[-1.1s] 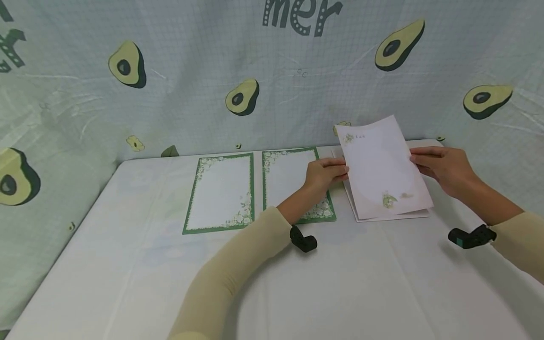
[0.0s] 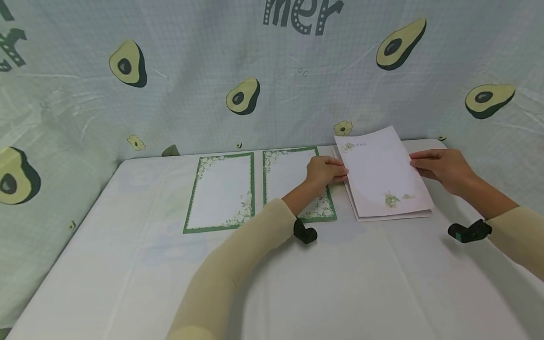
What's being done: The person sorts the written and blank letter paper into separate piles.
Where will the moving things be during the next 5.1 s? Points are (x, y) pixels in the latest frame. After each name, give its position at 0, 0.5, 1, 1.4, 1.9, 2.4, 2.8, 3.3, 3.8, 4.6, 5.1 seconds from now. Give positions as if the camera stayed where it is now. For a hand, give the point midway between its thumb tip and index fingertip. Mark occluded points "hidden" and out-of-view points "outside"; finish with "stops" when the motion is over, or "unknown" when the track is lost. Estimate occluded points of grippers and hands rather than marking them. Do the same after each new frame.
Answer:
left hand: (342, 168) (339, 175) (341, 173) (331, 163) (274, 164) (253, 176) (257, 181) (259, 182) (258, 183) (262, 181) (262, 178)
right hand: (406, 158) (406, 165) (404, 166) (403, 164) (365, 169) (332, 178) (327, 177) stops

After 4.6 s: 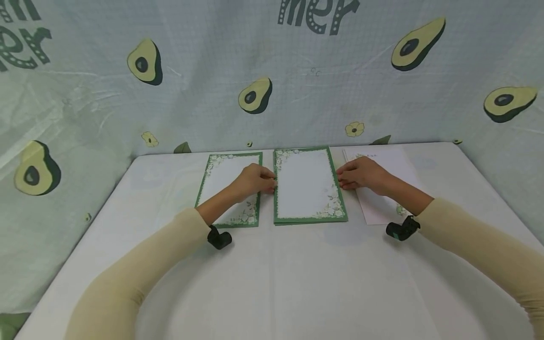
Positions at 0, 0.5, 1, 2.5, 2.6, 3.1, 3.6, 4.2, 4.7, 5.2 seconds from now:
green floral-bordered blank letter paper: (306, 183) (306, 183) (308, 183) (308, 179) (307, 178) (305, 174) (303, 172) (301, 168) (295, 166) (290, 167)
left hand: (272, 180) (272, 177) (273, 176) (273, 174) (271, 173) (268, 171) (266, 169) (264, 165) (258, 164) (252, 165)
right hand: (334, 175) (334, 175) (333, 172) (334, 170) (333, 170) (332, 168) (331, 166) (330, 164) (325, 163) (319, 163)

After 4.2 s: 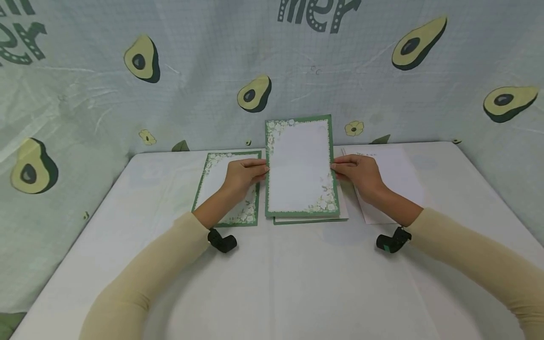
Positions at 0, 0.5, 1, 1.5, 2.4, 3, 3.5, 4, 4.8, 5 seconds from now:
green floral-bordered blank letter paper: (300, 167) (294, 166) (289, 167) (285, 169) (275, 168) (258, 168) (249, 166) (239, 168) (228, 176) (225, 178)
left hand: (263, 164) (257, 163) (251, 164) (247, 167) (236, 166) (217, 166) (210, 166) (201, 167) (195, 170) (194, 169)
right hand: (329, 164) (324, 163) (318, 162) (315, 165) (307, 168) (289, 167) (280, 161) (269, 164) (255, 168) (252, 170)

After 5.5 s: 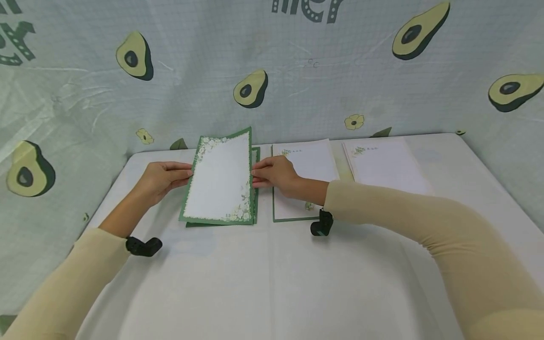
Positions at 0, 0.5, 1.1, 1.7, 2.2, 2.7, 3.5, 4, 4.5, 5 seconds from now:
pale pink letter paper with writing: (307, 178) (307, 178) (307, 178) (307, 178) (307, 178) (307, 177) (306, 178) (307, 180) (312, 178) (322, 169)
left hand: (190, 170) (191, 173) (199, 180) (245, 180) (269, 179) (270, 175) (270, 175) (273, 172) (277, 169) (286, 161)
right hand: (248, 171) (253, 176) (270, 163) (322, 158) (338, 165) (335, 166) (333, 167) (333, 166) (334, 166) (347, 156)

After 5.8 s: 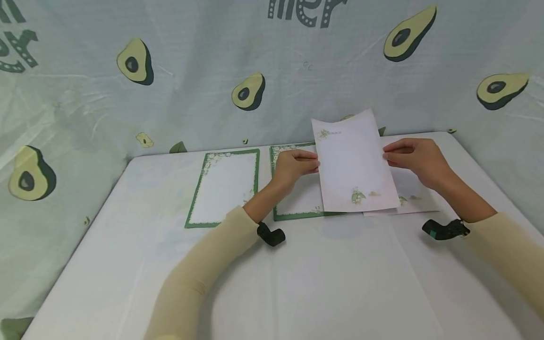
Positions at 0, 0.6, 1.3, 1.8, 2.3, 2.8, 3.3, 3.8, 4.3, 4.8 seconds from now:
pale pink letter paper with writing: (353, 163) (367, 164) (382, 164) (389, 168) (389, 172) (388, 172) (389, 175) (388, 173) (384, 175) (384, 175)
left hand: (315, 160) (327, 160) (341, 161) (350, 165) (350, 166) (351, 166) (352, 169) (350, 168) (344, 163) (293, 159)
right hand: (381, 153) (395, 154) (409, 153) (415, 155) (412, 157) (413, 158) (414, 163) (412, 165) (412, 162) (378, 165)

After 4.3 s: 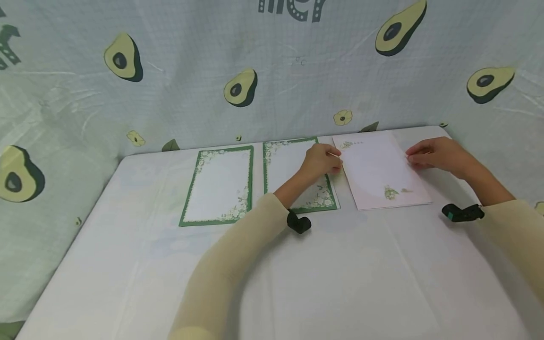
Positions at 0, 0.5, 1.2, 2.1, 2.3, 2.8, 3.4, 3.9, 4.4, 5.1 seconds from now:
green floral-bordered blank letter paper: (297, 174) (297, 174) (297, 174) (297, 174) (296, 173) (299, 173) (297, 167) (296, 168) (293, 164) (280, 160)
left hand: (337, 159) (287, 155) (259, 171) (263, 167) (264, 165) (266, 165) (260, 162) (259, 163) (255, 162) (242, 159)
right hand: (404, 157) (371, 160) (332, 168) (323, 166) (321, 164) (320, 160) (322, 157) (323, 159) (320, 156) (309, 153)

